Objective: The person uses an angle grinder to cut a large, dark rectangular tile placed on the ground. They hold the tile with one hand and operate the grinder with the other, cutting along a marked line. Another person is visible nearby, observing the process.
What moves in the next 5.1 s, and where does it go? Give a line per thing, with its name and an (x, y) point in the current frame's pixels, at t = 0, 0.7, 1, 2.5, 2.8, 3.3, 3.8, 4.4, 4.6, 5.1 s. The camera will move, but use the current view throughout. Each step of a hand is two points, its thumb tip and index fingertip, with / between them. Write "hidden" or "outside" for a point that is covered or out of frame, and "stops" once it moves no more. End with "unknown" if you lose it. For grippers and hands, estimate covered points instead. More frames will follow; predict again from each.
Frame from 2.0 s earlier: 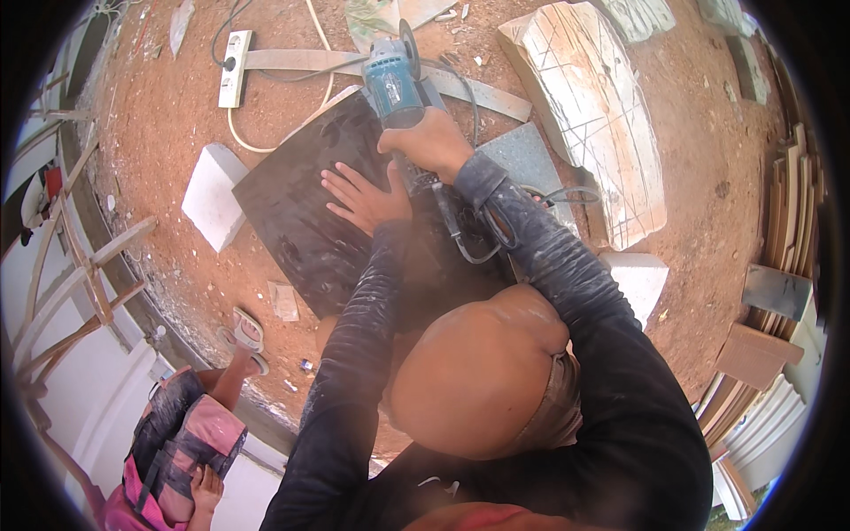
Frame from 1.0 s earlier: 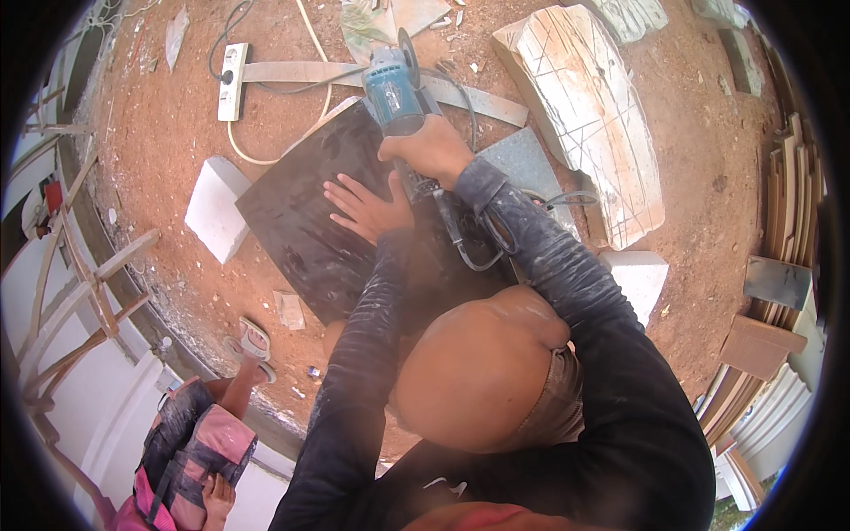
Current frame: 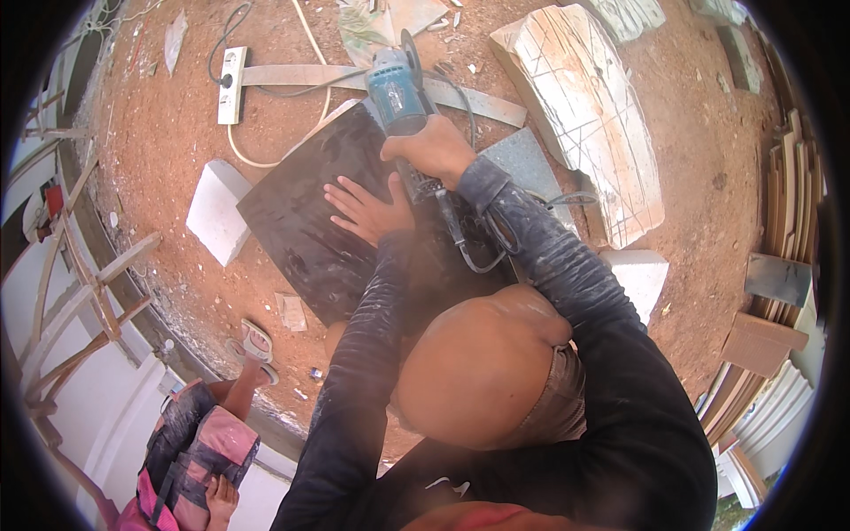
teal angle grinder: (398, 98) (401, 99) (412, 93) (374, 93) stops
right hand: (386, 152)/(408, 154) (390, 154)/(411, 155) (409, 143)/(421, 135) (348, 142)/(381, 132) stops

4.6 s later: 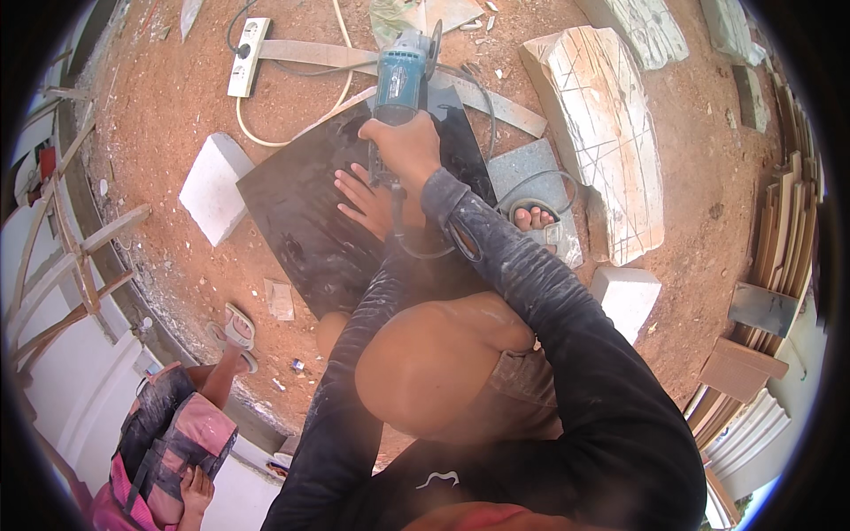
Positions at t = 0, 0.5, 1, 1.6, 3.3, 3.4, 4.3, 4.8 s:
right hand: (366, 130)/(403, 126) (366, 130)/(402, 126) (369, 131)/(398, 128) (368, 134)/(401, 130) (378, 133)/(390, 135) (378, 134)/(391, 135) (377, 135)/(393, 139) (389, 135)/(397, 136)

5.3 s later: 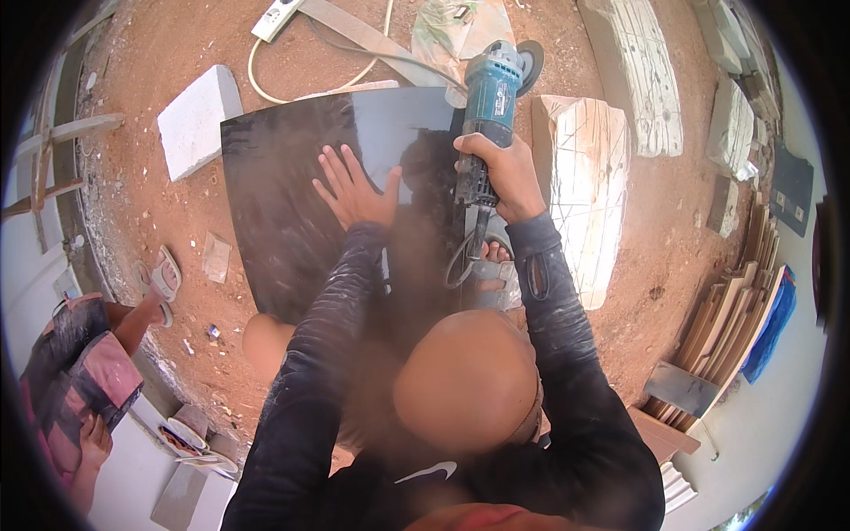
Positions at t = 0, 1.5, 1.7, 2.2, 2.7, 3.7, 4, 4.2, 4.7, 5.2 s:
teal angle grinder: (490, 113) (542, 137) (542, 139) (544, 135) (533, 143) (601, 162) (586, 151) (585, 137) (564, 124) (546, 119)
large dark glossy tile: (349, 215) (328, 216) (334, 213) (338, 214) (339, 224) stops
left hand: (396, 169)/(342, 146) (246, 313)/(257, 336) (247, 311)/(257, 333) (248, 308)/(257, 331) (527, 252)/(511, 218) (576, 248)/(549, 191) (580, 266)/(559, 215) (517, 271)/(505, 255) (491, 248)/(459, 227) (430, 268)/(442, 260)
right hand: (463, 142)/(467, 139) (527, 186)/(530, 172) (527, 194)/(529, 175) (533, 195)/(531, 174) (525, 201)/(512, 178) (579, 185)/(565, 170) (573, 184)/(562, 172) (587, 186)/(577, 162) (588, 163)/(572, 143) (578, 150)/(556, 135)

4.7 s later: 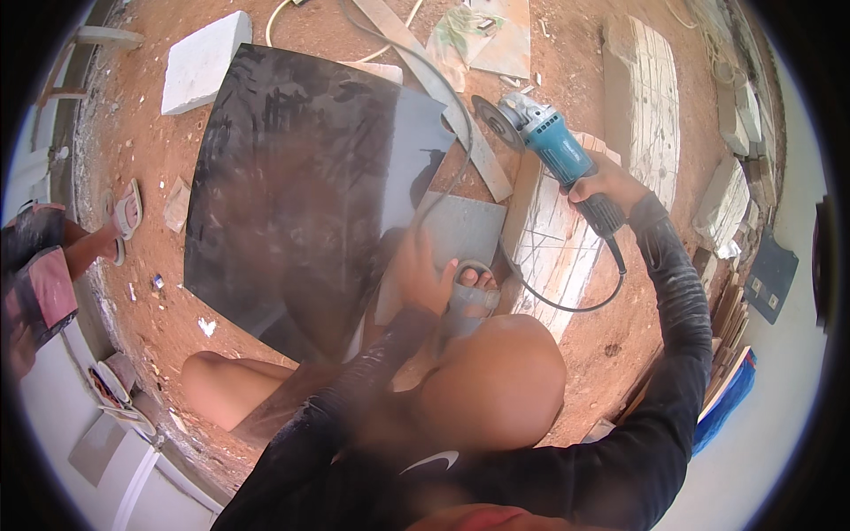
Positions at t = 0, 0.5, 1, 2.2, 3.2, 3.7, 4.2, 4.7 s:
teal angle grinder: (558, 150) (540, 143) (535, 133) (532, 126) (532, 122) stops
left hand: (450, 262)/(423, 233) (382, 267)/(398, 264) (352, 277)/(382, 268) stops
right hand: (573, 193)/(560, 172) (565, 180)/(547, 162) (566, 170)/(543, 148) (567, 159)/(542, 136) (570, 155)/(545, 139) (564, 149)/(543, 136) (565, 157)/(544, 143) (571, 150)/(545, 133)

